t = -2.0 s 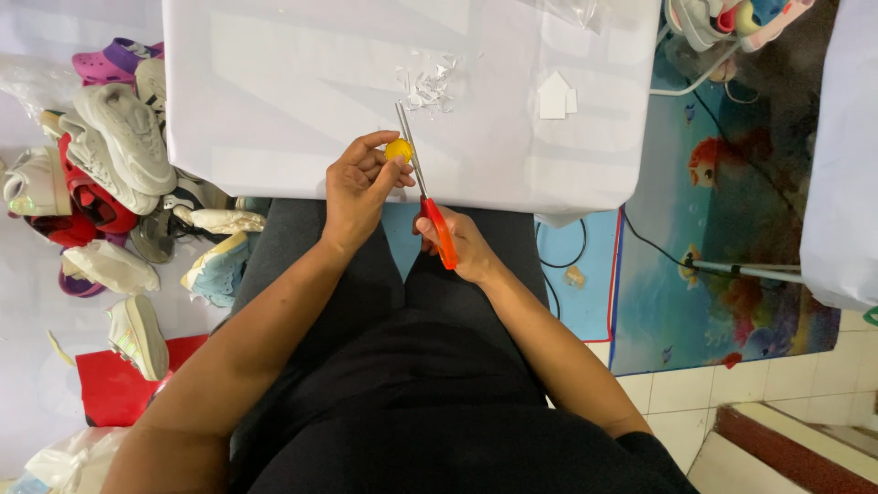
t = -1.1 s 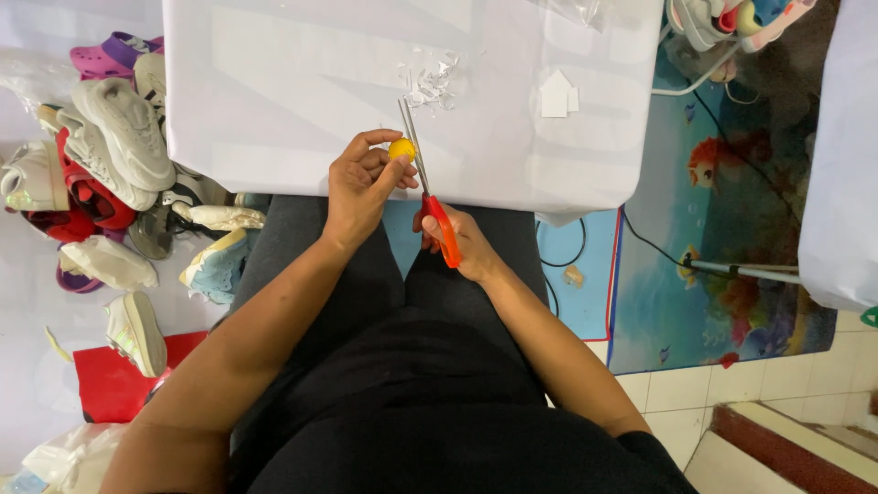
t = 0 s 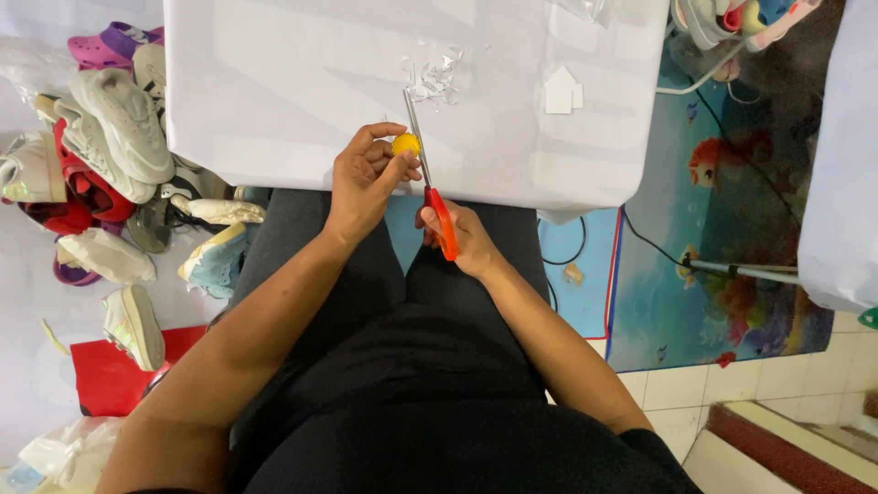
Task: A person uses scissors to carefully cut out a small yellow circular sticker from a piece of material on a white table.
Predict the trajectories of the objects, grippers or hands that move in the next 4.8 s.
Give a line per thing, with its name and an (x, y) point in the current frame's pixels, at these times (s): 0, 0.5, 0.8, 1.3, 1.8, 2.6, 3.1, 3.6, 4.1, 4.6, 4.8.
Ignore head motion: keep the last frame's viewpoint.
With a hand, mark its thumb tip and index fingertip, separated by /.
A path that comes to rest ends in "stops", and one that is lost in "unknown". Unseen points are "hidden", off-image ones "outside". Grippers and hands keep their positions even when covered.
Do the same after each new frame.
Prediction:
left hand: (412, 156)/(407, 130) (398, 150)/(393, 118) (399, 149)/(392, 127) stops

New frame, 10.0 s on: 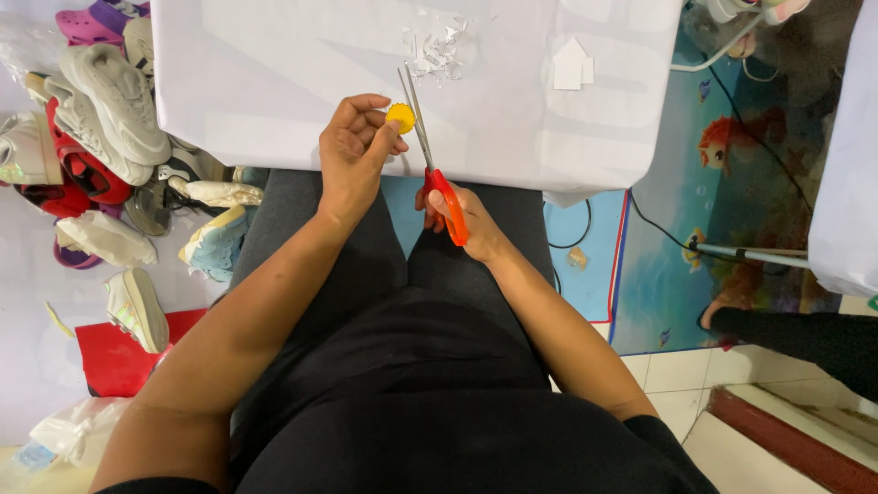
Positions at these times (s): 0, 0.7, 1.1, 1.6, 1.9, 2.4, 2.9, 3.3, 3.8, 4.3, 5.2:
red-handled scissors: (434, 172) (433, 172) (434, 172) (434, 173) (433, 173) (433, 172) (433, 172) (433, 172) (432, 172) (432, 170) (452, 179)
right hand: (430, 191)/(428, 213) (430, 192)/(428, 215) (431, 192)/(428, 214) (431, 192)/(427, 215) (428, 192)/(426, 215) (429, 193)/(428, 216) (430, 193)/(429, 216) (430, 193)/(430, 217) (429, 192)/(428, 217) (428, 191)/(427, 215) (455, 201)/(430, 225)

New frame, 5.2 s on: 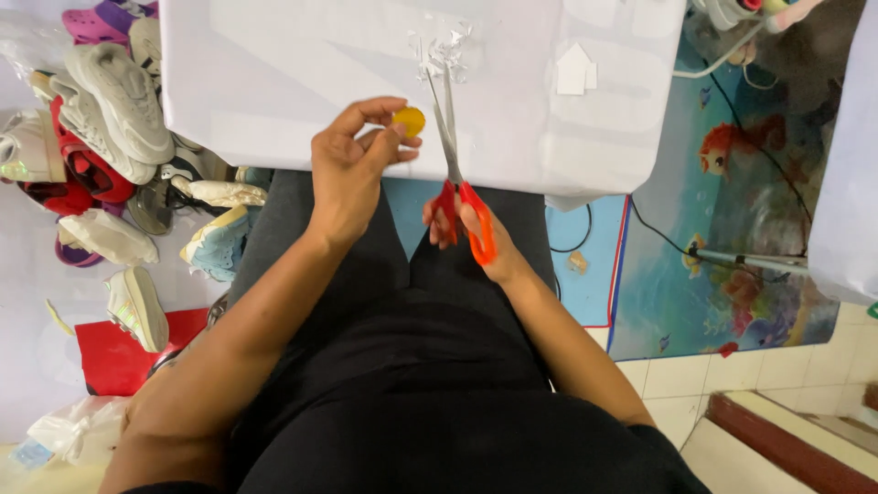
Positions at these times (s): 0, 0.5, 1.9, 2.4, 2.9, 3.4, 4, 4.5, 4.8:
red-handled scissors: (457, 181) (499, 230) (506, 248) stops
small yellow circular sticker: (409, 122) (462, 165) (481, 185) (477, 182) (479, 187) stops
left hand: (401, 126)/(404, 105) (451, 164)/(449, 131) (469, 202)/(484, 151) (463, 193)/(484, 148) stops
right hand: (460, 203)/(433, 226) (509, 279)/(456, 268) (516, 308)/(449, 262) (518, 298)/(460, 262) stops

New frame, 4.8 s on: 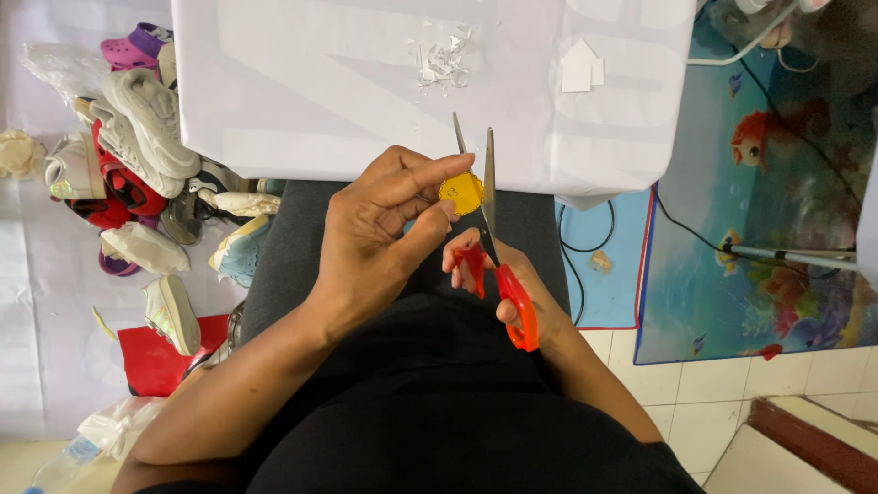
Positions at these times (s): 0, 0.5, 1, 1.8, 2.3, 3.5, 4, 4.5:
left hand: (447, 203)/(467, 158) (447, 204)/(465, 158) (447, 204)/(465, 158) (449, 206)/(464, 160) (446, 205)/(464, 160) (460, 215)/(466, 167) (446, 198)/(458, 172) (444, 177)/(450, 165)

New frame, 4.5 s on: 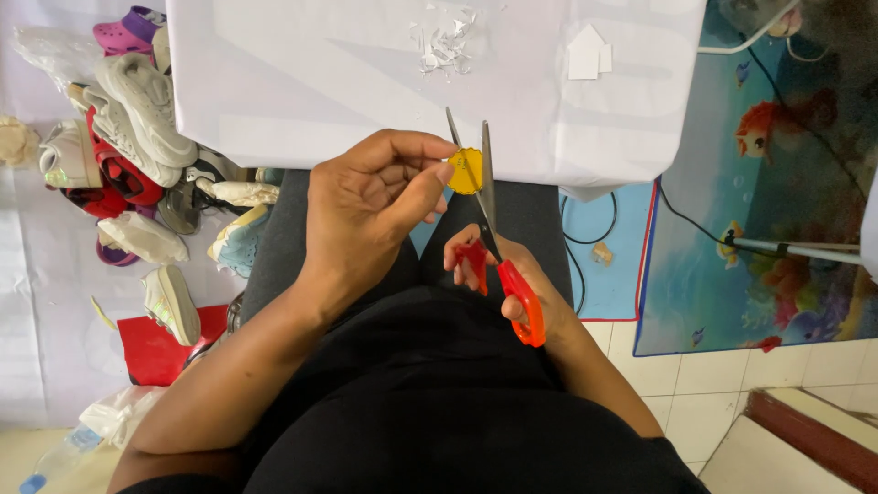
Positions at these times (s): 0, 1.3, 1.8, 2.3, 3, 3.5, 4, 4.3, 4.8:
red-handled scissors: (497, 250) (493, 251) (490, 253) (489, 253) (487, 252) (484, 250) (476, 245) (477, 242) (503, 246)
small yellow circular sticker: (466, 170) (469, 177) (467, 178) (470, 178) (470, 179) (467, 177) (463, 175) (459, 174) (467, 189)
left hand: (448, 168)/(454, 155) (449, 170)/(461, 152) (449, 168)/(461, 157) (449, 169)/(466, 155) (449, 169)/(470, 153) (449, 166)/(469, 150) (436, 169)/(459, 149) (441, 168)/(450, 157) (457, 197)/(441, 198)
right hand: (510, 303)/(449, 270) (504, 303)/(450, 277) (506, 304)/(452, 283) (505, 306)/(460, 297) (500, 306)/(449, 284) (496, 304)/(451, 287) (479, 299)/(455, 267) (477, 300)/(453, 258) (515, 311)/(453, 253)

